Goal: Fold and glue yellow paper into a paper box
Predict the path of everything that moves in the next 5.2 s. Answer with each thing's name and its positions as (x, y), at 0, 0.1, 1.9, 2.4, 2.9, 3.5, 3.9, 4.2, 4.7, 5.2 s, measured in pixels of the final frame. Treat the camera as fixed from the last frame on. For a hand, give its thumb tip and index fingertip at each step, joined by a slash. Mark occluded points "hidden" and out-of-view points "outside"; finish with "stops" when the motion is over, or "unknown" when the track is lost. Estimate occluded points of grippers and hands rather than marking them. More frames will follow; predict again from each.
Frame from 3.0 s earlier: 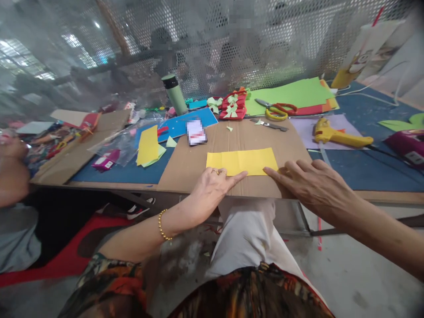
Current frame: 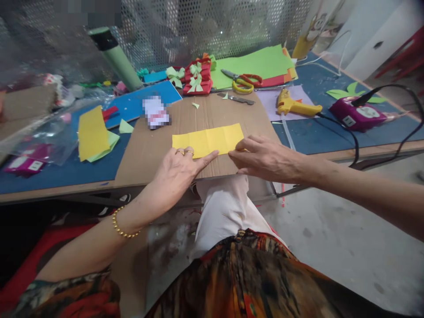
right hand: (237, 166)/(233, 160) (237, 169)/(233, 162) (236, 169)/(236, 163) (237, 169)/(237, 164) (238, 169)/(235, 163) (239, 170)/(233, 162) (238, 170)/(233, 161) (238, 169)/(236, 164) (247, 171)/(252, 161) (236, 183)/(227, 154)

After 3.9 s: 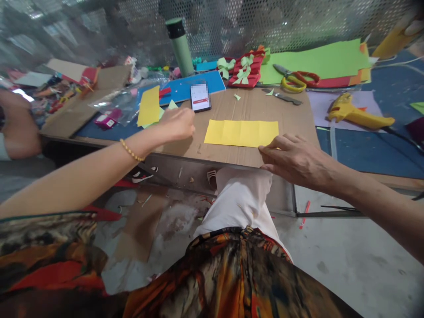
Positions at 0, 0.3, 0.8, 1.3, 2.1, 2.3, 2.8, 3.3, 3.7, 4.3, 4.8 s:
creased yellow paper strip: (241, 133) (242, 132) (241, 132) (241, 132) (247, 133) (250, 141) (249, 139) stops
left hand: (196, 130)/(195, 128) (255, 169)/(250, 143) (253, 177)/(251, 146) (237, 166)/(236, 143) (262, 175)/(252, 151) (262, 177)/(258, 157) (254, 176)/(262, 161) (255, 178)/(260, 162) (252, 177)/(260, 161) (257, 177)/(265, 159) (256, 177)/(265, 159)
right hand: (263, 164)/(260, 156) (263, 163)/(263, 159) (272, 168)/(280, 160) (258, 176)/(256, 147) (277, 167)/(272, 164) (280, 169)/(274, 172) (281, 169)/(272, 169) (272, 151)/(276, 155) (271, 148)/(272, 151) (271, 148)/(273, 151) (274, 149)/(279, 153)

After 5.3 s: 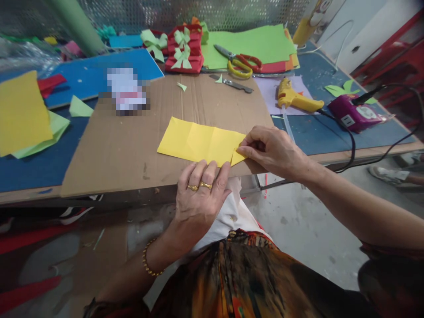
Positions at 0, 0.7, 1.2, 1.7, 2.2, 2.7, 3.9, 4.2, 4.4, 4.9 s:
left hand: (228, 184)/(226, 163) (226, 182)/(227, 165) (223, 181)/(226, 166) (226, 181)/(232, 164) (226, 180)/(232, 164) (228, 181)/(232, 164) (220, 178)/(233, 162) (223, 182)/(238, 167) (222, 183)/(236, 168) (218, 177)/(223, 164)
right hand: (237, 149)/(242, 152) (238, 149)/(243, 153) (237, 149)/(242, 152) (236, 149)/(242, 152) (237, 148)/(241, 152) (235, 149)/(241, 152) (236, 148)/(241, 151) (236, 148)/(242, 152) (238, 149)/(244, 152) (242, 166)/(242, 167)

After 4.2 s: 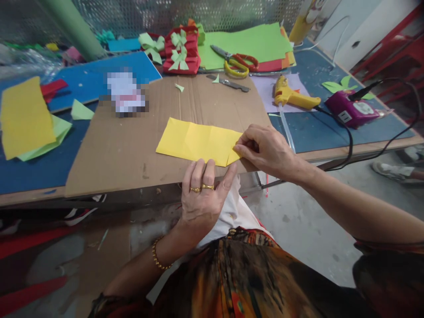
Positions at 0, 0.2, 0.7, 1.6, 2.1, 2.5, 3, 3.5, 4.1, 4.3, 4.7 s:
left hand: (221, 181)/(236, 165) (221, 181)/(233, 166) (216, 176)/(221, 163) (217, 180)/(227, 169) (220, 179)/(226, 170) (219, 177)/(225, 169) (217, 179)/(226, 169) (219, 180)/(227, 166) (233, 182)/(233, 164) (233, 180)/(232, 163) (234, 176)/(231, 162)
right hand: (234, 147)/(239, 150) (235, 148)/(241, 151) (238, 164)/(239, 165) (240, 159)/(242, 163) (234, 151)/(239, 155) (233, 151)/(238, 154) (233, 150)/(240, 153) (234, 151)/(238, 152) (233, 151)/(238, 151) (234, 150)/(237, 151) (248, 140)/(243, 143)

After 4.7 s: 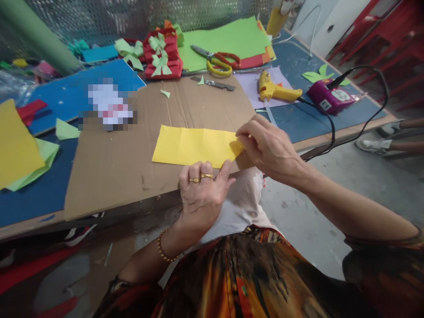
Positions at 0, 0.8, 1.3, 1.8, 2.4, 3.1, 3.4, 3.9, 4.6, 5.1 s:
creased yellow paper strip: (200, 147) (202, 146) (201, 146) (199, 146) (200, 145) (199, 146) (202, 135) (200, 125) stops
left hand: (231, 175)/(226, 162) (229, 177)/(227, 161) (225, 177)/(227, 161) (222, 176)/(227, 160) (220, 177)/(227, 161) (222, 176)/(226, 160) (221, 171)/(217, 154) (205, 148)/(199, 157) (210, 157)/(200, 154) (200, 161)/(196, 155)
right hand: (240, 139)/(236, 142) (229, 189)/(226, 159) (250, 163)/(249, 151) (234, 155)/(239, 157) (242, 149)/(248, 154) (234, 151)/(242, 150) (227, 149)/(233, 149) (214, 148)/(220, 144) stops

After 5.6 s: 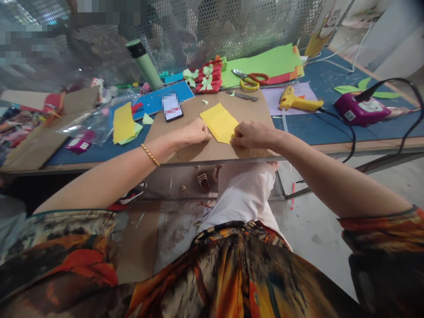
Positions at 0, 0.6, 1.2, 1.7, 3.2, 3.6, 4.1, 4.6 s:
creased yellow paper strip: (222, 123) (222, 123) (224, 122) (223, 122) (201, 138) (208, 146) (209, 149) (203, 147)
left hand: (209, 141)/(208, 141) (224, 163)/(218, 144) (228, 161)/(227, 142) (227, 161)/(226, 143) (205, 129)/(205, 134) (207, 133)/(208, 137) (202, 126)/(210, 132) (203, 125)/(210, 132)
right hand: (233, 141)/(237, 141) (234, 141)/(237, 142) (224, 158)/(229, 143) (229, 162)/(234, 143) (234, 120)/(235, 127) (220, 121)/(218, 121) (222, 123)/(223, 122) (224, 123)/(222, 126)

